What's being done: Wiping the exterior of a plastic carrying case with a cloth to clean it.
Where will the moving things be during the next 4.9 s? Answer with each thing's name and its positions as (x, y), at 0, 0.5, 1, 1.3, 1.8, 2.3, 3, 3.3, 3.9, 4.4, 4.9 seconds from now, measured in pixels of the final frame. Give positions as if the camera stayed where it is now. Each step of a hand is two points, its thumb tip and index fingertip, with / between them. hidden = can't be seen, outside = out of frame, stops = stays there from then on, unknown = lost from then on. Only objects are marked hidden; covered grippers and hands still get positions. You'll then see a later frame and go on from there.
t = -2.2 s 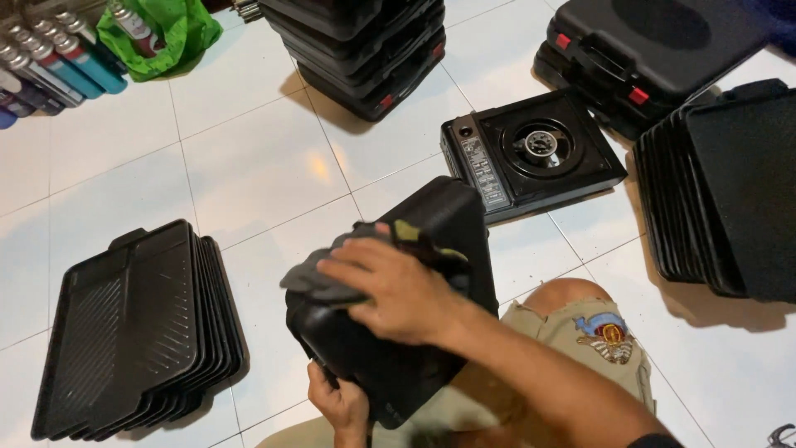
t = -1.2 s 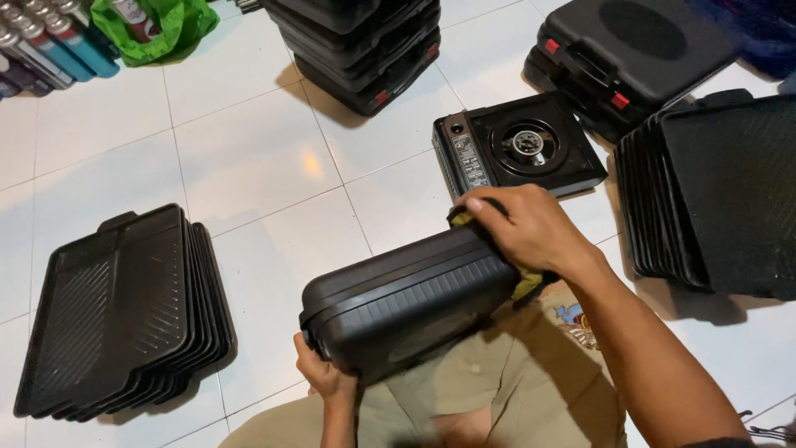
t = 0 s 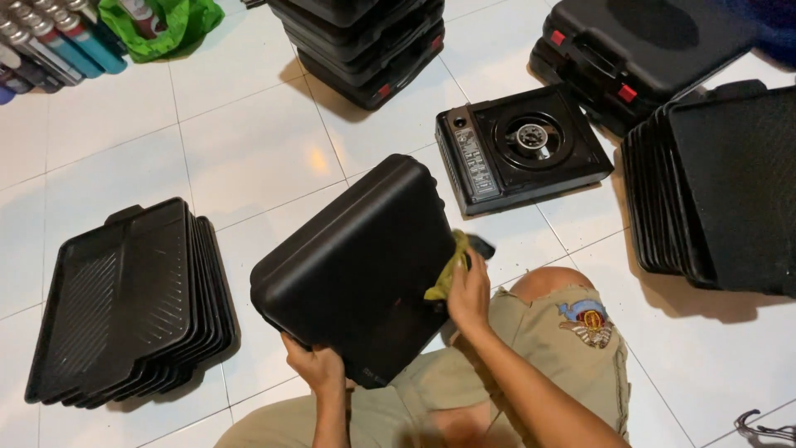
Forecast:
black plastic carrying case: (358, 270) (333, 270) (316, 263) (316, 267) (304, 280) (296, 281) (307, 262) (295, 261) (347, 278) (349, 304) (363, 314)
yellow and gray cloth: (455, 264) (437, 266) (451, 226) (454, 223) (440, 291) (424, 226) (460, 217) (469, 219) (456, 239) (461, 244) (459, 249)
left hand: (316, 332)/(304, 318) (295, 346)/(282, 330) (295, 336)/(278, 320) (302, 331)/(282, 317) (308, 327)/(286, 314) (317, 319)/(292, 305) (311, 312)/(282, 298) (315, 313)/(284, 297) (291, 340)/(256, 322) (319, 374)/(252, 287) (332, 384)/(265, 328)
right hand: (462, 263)/(467, 246) (447, 262)/(454, 249) (445, 228)/(443, 214) (437, 224)/(437, 210) (432, 270)/(432, 265) (423, 236)/(411, 223) (464, 235)/(469, 271) (364, 298)/(394, 192) (427, 299)/(433, 210) (419, 322)/(411, 216) (431, 278)/(415, 264)

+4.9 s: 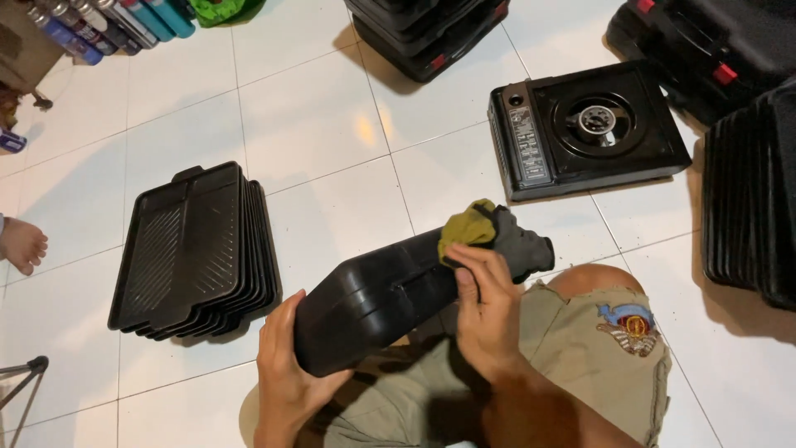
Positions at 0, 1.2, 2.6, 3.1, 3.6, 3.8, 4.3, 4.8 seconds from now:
black plastic carrying case: (392, 294) (402, 286) (363, 264) (356, 281) (349, 290) (367, 292) (372, 278) (391, 297)
yellow and gray cloth: (495, 241) (478, 250) (431, 211) (420, 222) (392, 245) (444, 232) (443, 220) (427, 240)
left hand: (356, 355)/(299, 296) (371, 341)/(326, 278) (349, 312)/(297, 248) (352, 319)/(309, 256) (367, 327)/(328, 271) (356, 332)/(315, 270) (341, 323)/(302, 263) (347, 338)/(309, 277)
right hand: (462, 268)/(447, 252) (455, 291)/(439, 269) (411, 262)/(401, 229) (389, 286)/(354, 246) (396, 248)/(369, 245) (417, 246)/(395, 230) (388, 253)/(384, 226) (371, 261)/(353, 226)

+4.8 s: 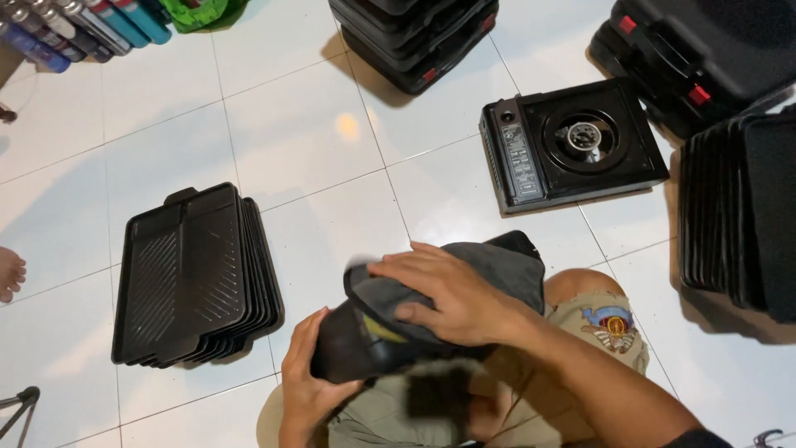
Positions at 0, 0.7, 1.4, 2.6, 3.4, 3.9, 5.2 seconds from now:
black plastic carrying case: (404, 326) (421, 328) (429, 312) (445, 324) (431, 315) (421, 298) (448, 282)
yellow and gray cloth: (445, 284) (482, 281) (498, 275) (521, 309) (539, 298) (541, 257) (534, 243)
left hand: (365, 368)/(325, 311) (372, 371)/(336, 312) (369, 363)/(332, 305) (376, 368)/(346, 302) (360, 365)/(323, 297) (357, 356)/(314, 304) (428, 346)/(355, 306)
right hand: (396, 309)/(371, 268) (444, 328)/(409, 282) (489, 281)/(479, 274) (482, 267)/(522, 280) (506, 257)/(522, 280) (546, 234)/(526, 215) (534, 227)/(549, 234)

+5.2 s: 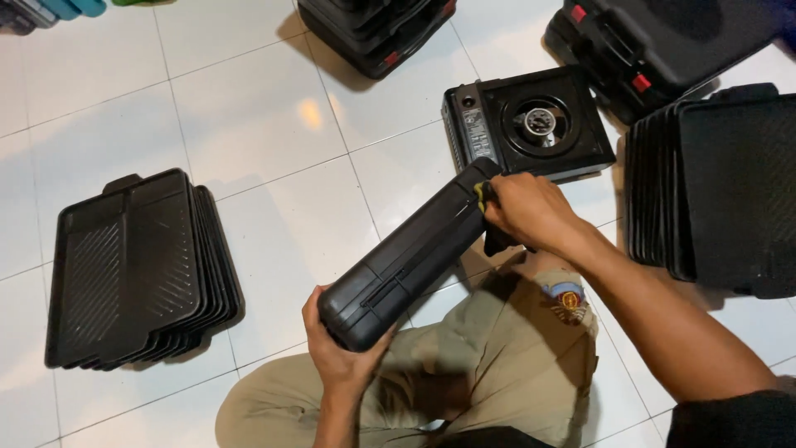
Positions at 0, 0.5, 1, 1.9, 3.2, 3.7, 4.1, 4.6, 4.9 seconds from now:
black plastic carrying case: (410, 259) (407, 256) (373, 248) (372, 257) (372, 264) (371, 264) (370, 262) (376, 265) (384, 274)
yellow and gray cloth: (493, 219) (486, 231) (515, 239) (433, 226) (462, 227) (445, 208) (456, 220) (472, 224) (478, 179)
left hand: (392, 324)/(317, 287) (387, 328)/(313, 294) (360, 321)/(281, 306) (366, 336)/(288, 321) (355, 343)/(281, 325) (358, 342)/(284, 326) (358, 342)/(283, 326) (364, 343)/(290, 325) (374, 343)/(301, 317)
right hand: (492, 203)/(506, 210) (470, 198)/(488, 194) (515, 205)/(520, 196) (434, 212)/(410, 190) (464, 186)/(429, 163) (455, 197)/(423, 165) (446, 180)/(424, 164) (489, 204)/(474, 190) (441, 186)/(428, 161)

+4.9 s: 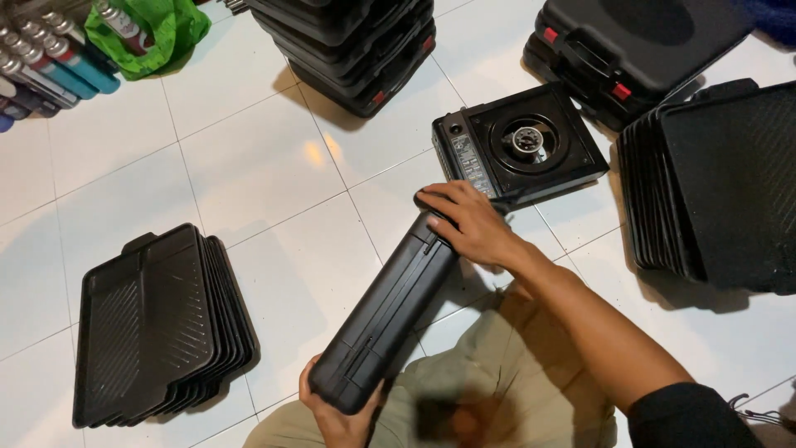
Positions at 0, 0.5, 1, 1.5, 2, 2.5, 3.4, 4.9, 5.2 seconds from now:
black plastic carrying case: (388, 309) (380, 304) (394, 308) (402, 320) (400, 318) (404, 327) (363, 317) (358, 283) (363, 274)
yellow and gray cloth: (466, 209) (441, 214) (471, 225) (497, 253) (484, 234) (491, 257) (458, 325) (443, 327) (437, 332)
left hand: (385, 380)/(311, 360) (357, 379)/(292, 346) (353, 376)/(296, 335) (360, 390)/(305, 344) (362, 384)/(305, 338) (361, 390)/(312, 338) (369, 276)/(283, 257) (373, 256)/(325, 222) (379, 250)/(334, 213)
right hand: (432, 220)/(417, 196) (448, 202)/(445, 219) (457, 240)/(456, 226) (438, 291)/(439, 270) (447, 296)/(438, 235) (479, 320)/(457, 270) (451, 329)/(451, 305) (441, 355)/(425, 344) (440, 362)/(410, 351)

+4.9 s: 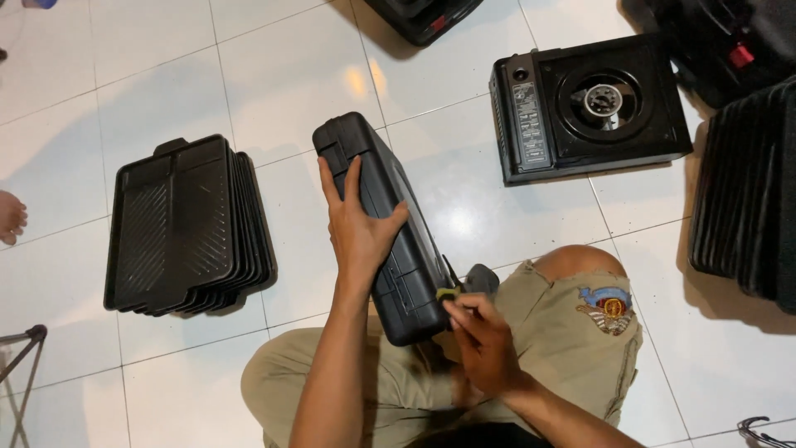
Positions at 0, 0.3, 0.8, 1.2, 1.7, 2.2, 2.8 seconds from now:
black plastic carrying case: (383, 229) (389, 221) (395, 213) (383, 222) (356, 167) (353, 158) (348, 157)
yellow and gray cloth: (465, 292) (458, 295) (464, 304) (456, 303) (459, 284) (453, 268) (456, 246)
left hand: (405, 205)/(359, 158) (412, 199)/(370, 150) (419, 196)/(381, 143) (397, 203)/(353, 153) (358, 242)/(325, 264) (364, 186)/(380, 220) (360, 209)/(374, 229)
right hand: (457, 319)/(443, 305) (455, 325)/(427, 310) (461, 322)/(433, 335) (452, 320)/(425, 335) (428, 285)/(413, 262) (461, 243)/(479, 216) (456, 190)/(473, 173)

